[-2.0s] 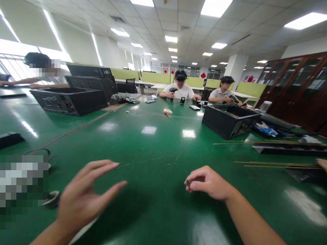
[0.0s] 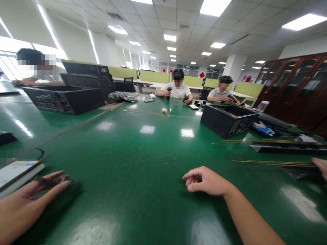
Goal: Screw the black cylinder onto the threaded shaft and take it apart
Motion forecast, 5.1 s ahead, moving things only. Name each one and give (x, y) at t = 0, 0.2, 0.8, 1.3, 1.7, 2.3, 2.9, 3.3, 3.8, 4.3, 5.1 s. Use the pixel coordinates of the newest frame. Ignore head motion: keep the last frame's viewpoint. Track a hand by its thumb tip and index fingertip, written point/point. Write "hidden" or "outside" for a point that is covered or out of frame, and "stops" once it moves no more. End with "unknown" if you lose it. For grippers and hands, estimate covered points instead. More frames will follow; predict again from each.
gray metal cylinder with shaft: hidden (100, 157) (175, 172) (176, 174) (177, 175) (177, 175) (175, 174) (174, 173) (173, 171) (173, 170) (139, 152)
small black coil spring: hidden (90, 156) (182, 173) (185, 175) (185, 176) (186, 177) (185, 175) (187, 174) (192, 172) (194, 171) (201, 168)
right hand: (188, 191)/(182, 181) (188, 187)/(183, 178) (190, 181)/(185, 166) (185, 179)/(182, 176) (183, 180)/(181, 178) (185, 179)/(183, 179) (186, 179)/(185, 178) (188, 177)/(186, 177) (190, 175)/(188, 175) (191, 174)/(190, 174) (198, 172)/(196, 171)

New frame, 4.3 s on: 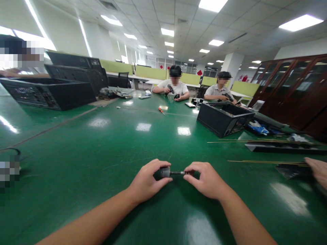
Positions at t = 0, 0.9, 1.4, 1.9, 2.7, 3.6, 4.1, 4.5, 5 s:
gray metal cylinder with shaft: (166, 172) (131, 152) (99, 168) (25, 205) (25, 205) (71, 174) (89, 161) (171, 171) (170, 178)
small black coil spring: (188, 173) (196, 170) (192, 173) (179, 186) (18, 200) (68, 168) (85, 158) (178, 169) (179, 177)
left hand: (169, 178)/(171, 167) (137, 154)/(136, 150) unknown
right hand: (186, 176)/(184, 176) (193, 173)/(191, 172) (189, 177)/(187, 175) (180, 192)/(176, 189) (183, 198)/(176, 187) (183, 199)/(175, 185) (183, 199)/(175, 185) (184, 185)/(180, 168) (183, 184)/(178, 175)

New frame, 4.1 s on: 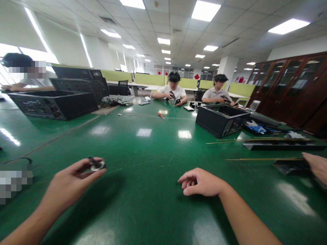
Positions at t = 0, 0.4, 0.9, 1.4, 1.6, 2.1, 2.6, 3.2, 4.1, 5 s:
gray metal cylinder with shaft: (97, 165) (172, 171) (171, 177) (172, 178) (173, 179) (173, 178) (173, 178) (172, 177) stops
small black coil spring: (93, 162) (179, 169) (180, 177) (181, 178) (182, 179) (182, 179) (182, 178) (182, 178) stops
left hand: (106, 167)/(102, 161) (176, 179)/(179, 165) (175, 185)/(177, 176) (175, 187)/(177, 177) (175, 186)/(177, 177) (176, 185)/(178, 176) (175, 185)/(178, 176) (174, 184)/(177, 176) (174, 184)/(176, 176) (173, 182)/(175, 173)
right hand: (184, 197)/(177, 185) (185, 184)/(180, 168) (184, 183)/(179, 175) (181, 181)/(179, 180) (180, 184)/(178, 181) (180, 183)/(179, 183) (180, 183)/(179, 183) (181, 182)/(180, 182) (182, 182)/(181, 182) (183, 179)/(183, 181)

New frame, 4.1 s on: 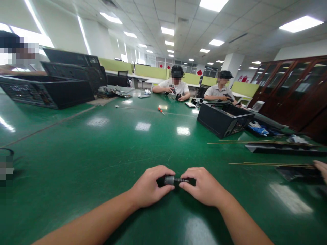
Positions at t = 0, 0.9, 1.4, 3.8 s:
gray metal cylinder with shaft: (170, 180) (169, 178) (168, 177) outside
small black coil spring: (180, 180) (182, 178) (187, 176) (176, 197)
right hand: (181, 185)/(180, 185) (182, 182)/(182, 183) (184, 180)/(184, 181) (176, 203)/(172, 199)

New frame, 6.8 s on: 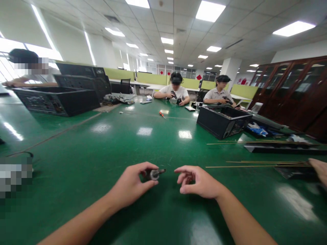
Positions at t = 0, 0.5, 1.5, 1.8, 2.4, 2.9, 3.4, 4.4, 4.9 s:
gray metal cylinder with shaft: (155, 175) (168, 179) (170, 182) (171, 182) (171, 181) (170, 180) (169, 179) (168, 177) (168, 176)
small black coil spring: (160, 171) (177, 177) (179, 181) (180, 181) (180, 181) (180, 181) (180, 179) (183, 177) (186, 176)
left hand: (157, 181)/(158, 171) (171, 186)/(173, 175) (173, 189)/(174, 181) (173, 189)/(174, 180) (172, 188)/(174, 179) (172, 187)/(173, 178) (171, 185)/(173, 177) (170, 183)/(171, 175) (170, 182)/(171, 174)
right hand: (180, 196)/(174, 174) (182, 190)/(179, 176) (178, 187)/(175, 185) (178, 186)/(176, 185) (179, 186)/(177, 185) (180, 185)/(178, 184) (181, 184)/(180, 183) (182, 182)/(181, 181) (183, 180)/(182, 180)

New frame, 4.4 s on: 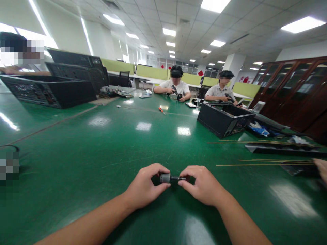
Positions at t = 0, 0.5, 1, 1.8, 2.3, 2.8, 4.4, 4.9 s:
gray metal cylinder with shaft: (166, 178) (165, 177) (165, 176) (144, 153) (114, 167) (57, 195) (57, 195) hidden
small black coil spring: (181, 178) (185, 177) (187, 175) (188, 174) (185, 177) (174, 194) hidden hidden
left hand: (168, 184)/(169, 175) (167, 183)/(169, 174) (166, 181)/(168, 172) (148, 156)/(147, 149) unknown
right hand: (180, 183)/(179, 182) (182, 181)/(181, 181) (183, 180)/(182, 179) (185, 178)/(184, 177) (181, 182)/(181, 180) (175, 198)/(172, 195) (181, 200)/(172, 185) (181, 203)/(172, 185)

